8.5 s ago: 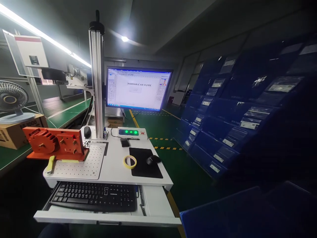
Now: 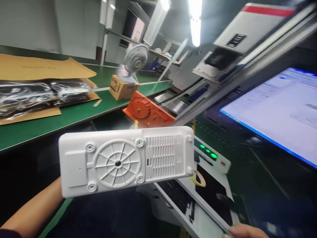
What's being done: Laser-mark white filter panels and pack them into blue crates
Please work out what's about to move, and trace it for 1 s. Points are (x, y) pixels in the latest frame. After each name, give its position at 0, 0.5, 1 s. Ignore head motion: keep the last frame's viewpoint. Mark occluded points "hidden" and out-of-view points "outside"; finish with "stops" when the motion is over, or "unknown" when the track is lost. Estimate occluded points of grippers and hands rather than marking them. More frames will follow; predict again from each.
white plastic filter panel: hidden (126, 178) (116, 177)

